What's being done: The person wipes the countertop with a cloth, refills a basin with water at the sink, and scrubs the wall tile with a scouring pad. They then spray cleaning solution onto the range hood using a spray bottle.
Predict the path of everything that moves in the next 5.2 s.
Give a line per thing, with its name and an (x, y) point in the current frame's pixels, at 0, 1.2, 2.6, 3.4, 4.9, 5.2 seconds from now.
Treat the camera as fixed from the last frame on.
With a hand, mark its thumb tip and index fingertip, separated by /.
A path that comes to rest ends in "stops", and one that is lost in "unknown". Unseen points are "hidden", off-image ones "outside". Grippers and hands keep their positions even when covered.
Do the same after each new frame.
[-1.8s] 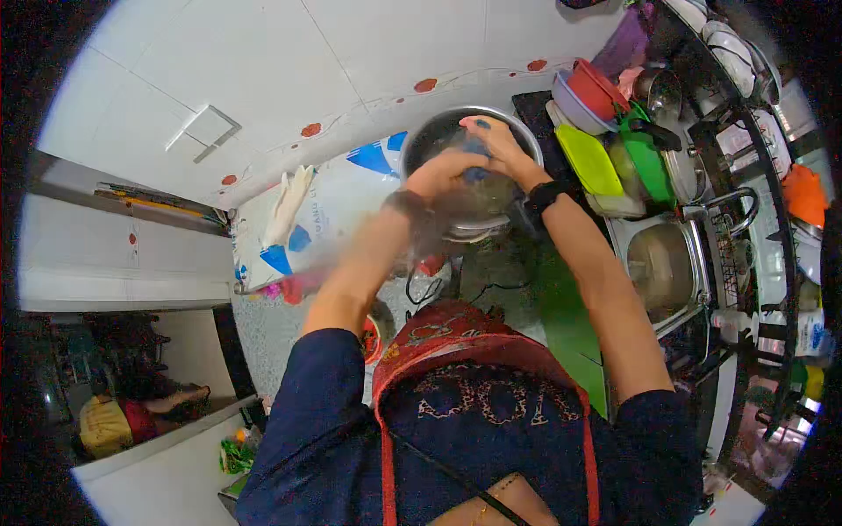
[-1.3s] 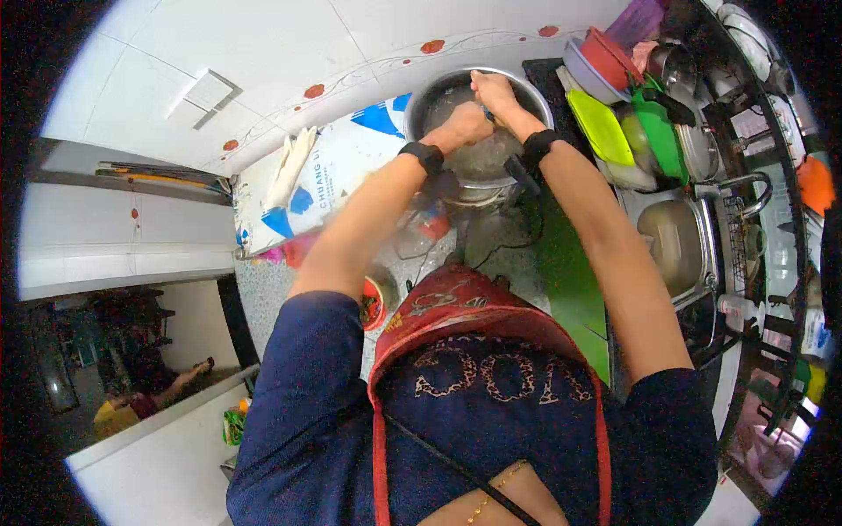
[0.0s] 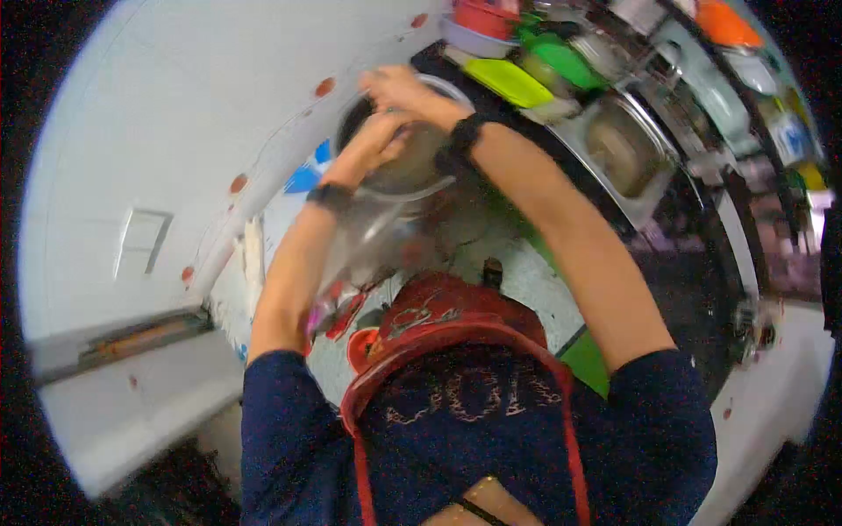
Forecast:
blue cloth: (391, 110) (651, 248) (674, 238) (680, 311) (720, 311) (733, 346)
left hand: (410, 132)/(419, 118) (626, 235)/(622, 228) (620, 252)/(622, 213) (607, 241)/(613, 215) (671, 297)/(688, 266) (667, 298)/(683, 265)
right hand: (360, 82)/(362, 89) (679, 253)/(672, 250) (662, 247)/(669, 226) (673, 306)/(684, 300) (714, 309)/(722, 300) (726, 349)/(732, 341)

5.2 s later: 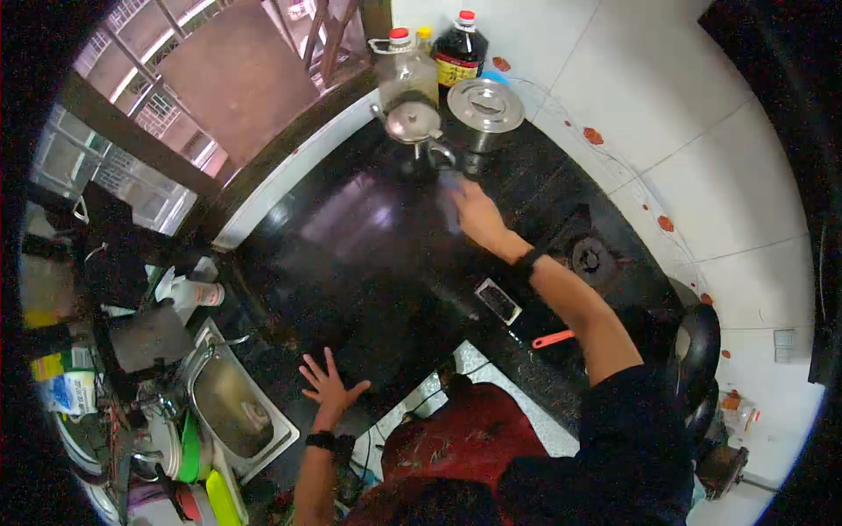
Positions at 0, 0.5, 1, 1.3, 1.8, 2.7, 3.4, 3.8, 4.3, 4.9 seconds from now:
blue cloth: (451, 197) (552, 157) (511, 212) (455, 268) (523, 280) (512, 273) (585, 181) (611, 223) (634, 270) (617, 319)
right hand: (455, 218)/(443, 199) (549, 165)/(552, 150) (504, 221)/(510, 201) (459, 277)/(457, 259) (508, 295)/(517, 280) (502, 287)/(496, 265) (569, 172)/(574, 175) (618, 200)/(617, 200) (649, 254)/(648, 256) (609, 327)/(612, 311)

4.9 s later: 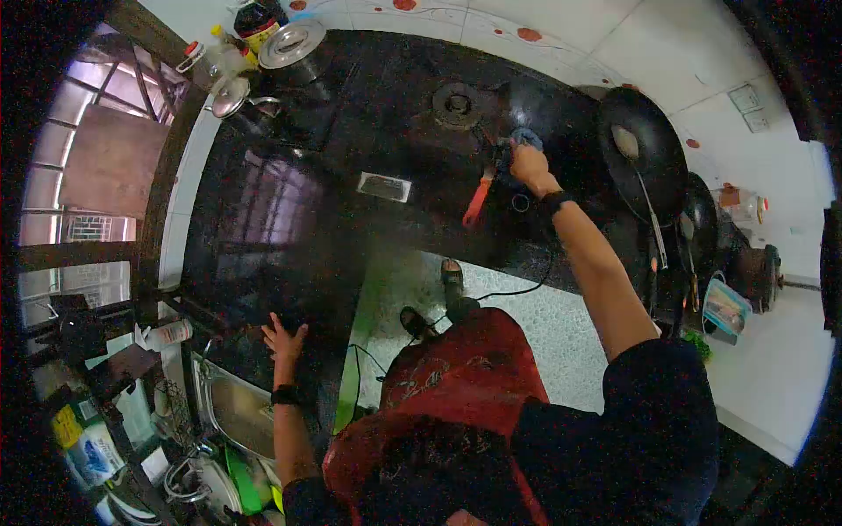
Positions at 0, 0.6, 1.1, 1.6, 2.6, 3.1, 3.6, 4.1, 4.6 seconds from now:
blue cloth: (522, 145) (527, 132) (556, 126) (547, 193) (502, 220) (582, 236) (475, 237) (599, 284) (515, 245)
orange-handled scraper: (479, 199) (480, 189) (456, 207) (412, 259) (409, 276) (408, 296) (382, 298) (389, 286) (363, 302)
left hand: (308, 322)/(273, 307) (478, 208)/(465, 186) (453, 217)/(449, 213) (411, 281)/(409, 278) (413, 300)/(407, 288) (414, 313)/(410, 309) (389, 326)/(385, 319) (398, 318)/(391, 309) (375, 326)/(372, 316)
right hand: (517, 156)/(512, 140) (530, 142)/(527, 122) (549, 133)/(554, 127) (538, 203)/(536, 189) (497, 243)/(498, 228) (575, 248)/(588, 230) (458, 250)/(451, 228) (586, 295)/(588, 274) (488, 251)/(478, 232)

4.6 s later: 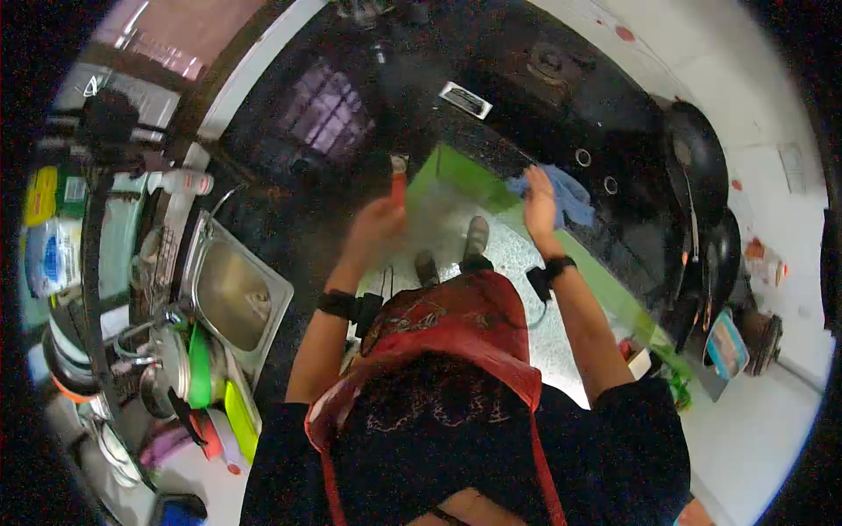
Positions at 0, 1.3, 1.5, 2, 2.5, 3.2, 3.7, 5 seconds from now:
blue cloth: (559, 195) (319, 207) (319, 234) (273, 216) (274, 188) (274, 456) (309, 482) (303, 475)
orange-handled scraper: (399, 188) (291, 254) (282, 272) (252, 302) (307, 210) hidden hidden hidden
left hand: (403, 211)/(402, 205) (317, 257)/(315, 253) (308, 272)/(305, 267) (275, 301)/(274, 293) (305, 204)/(312, 201) (280, 460)/(275, 455) (321, 479)/(313, 485) (309, 491)/(307, 488)
right hand: (532, 191)/(529, 170) (331, 203)/(306, 195) (328, 222)/(306, 233) (270, 214)/(262, 211) (264, 166)/(260, 182) (248, 449)/(251, 451) (296, 475)/(292, 483) (291, 474)/(285, 466)

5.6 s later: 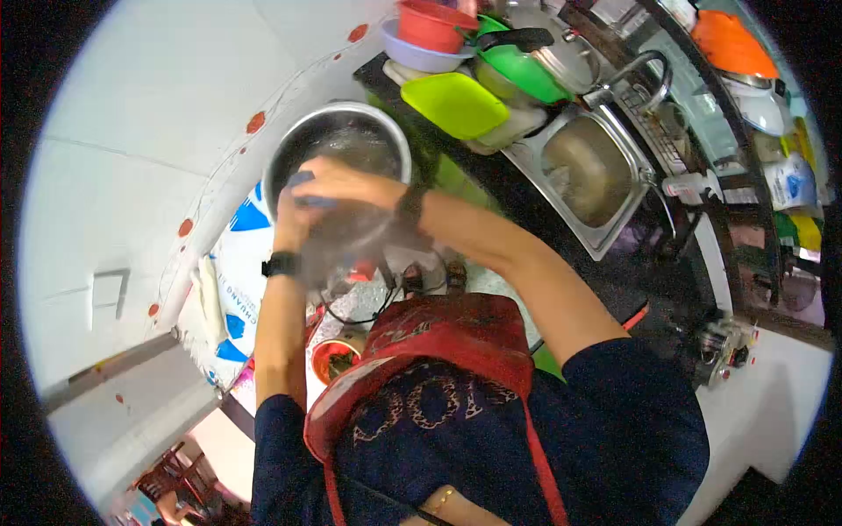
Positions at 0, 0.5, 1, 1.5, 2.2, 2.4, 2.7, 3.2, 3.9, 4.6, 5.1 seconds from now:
blue cloth: (307, 188) (323, 178) (333, 163) (340, 199) (326, 190) (335, 176) (346, 162) (326, 163) (285, 136) (295, 190) (328, 201)
left hand: (309, 175)/(320, 165) (327, 188)/(326, 174) (284, 196)/(292, 202) (308, 201)/(321, 197) (336, 197)/(334, 181) (338, 184)/(344, 179) (323, 177)/(321, 179) (267, 151)/(276, 153) (226, 120)/(248, 112) (319, 177)/(331, 167) (348, 222)/(338, 190)
right hand: (296, 192)/(300, 183) (309, 156)/(327, 154) (348, 108)/(357, 107) (359, 171)/(352, 165) (305, 171)/(315, 172) (325, 154)/(337, 152) (339, 114)/(352, 125) (354, 142)/(352, 125) (283, 108)/(287, 91) (278, 186)/(293, 177) (341, 171)/(355, 164)

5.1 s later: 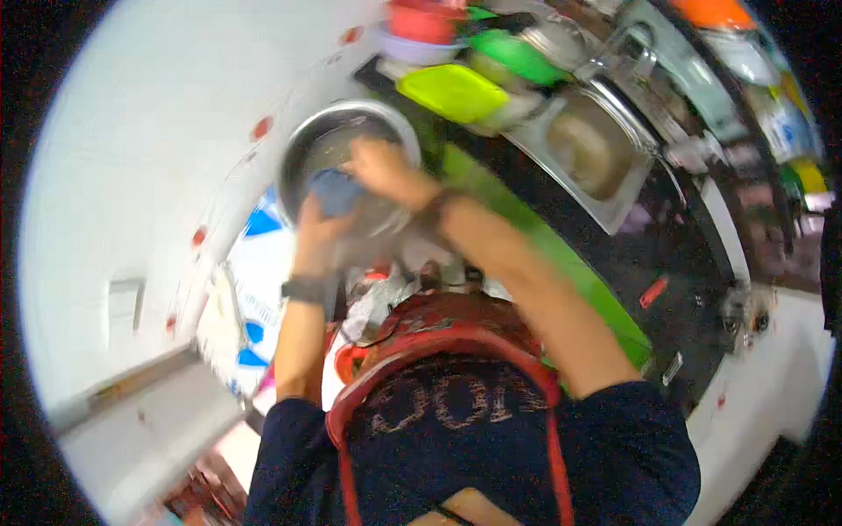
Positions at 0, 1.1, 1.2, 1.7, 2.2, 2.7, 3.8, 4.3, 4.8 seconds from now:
blue cloth: (335, 192) (315, 233) (324, 242) (368, 343) (390, 435) (359, 508) (255, 493) (207, 455) (158, 399)
round steel basin: (349, 166) (359, 178) (362, 180) (363, 263) (352, 385) (324, 464) (238, 461) (208, 418) (163, 361)
left hand: (357, 210)/(345, 181) (299, 224)/(301, 221) (306, 235)/(306, 233) (343, 342)/(348, 336) (374, 445)/(373, 438) (346, 513)/(349, 506) (245, 492)/(244, 485) (195, 449)/(195, 442) (152, 398)/(151, 390)
right hand: (346, 161)/(359, 154) (404, 187)/(407, 187) (409, 187)/(412, 186) (415, 247)/(420, 241) (374, 368)/(374, 363) (329, 460)/(328, 454) (244, 468)/(247, 461) (218, 442)/(217, 437) (165, 366)/(168, 360)

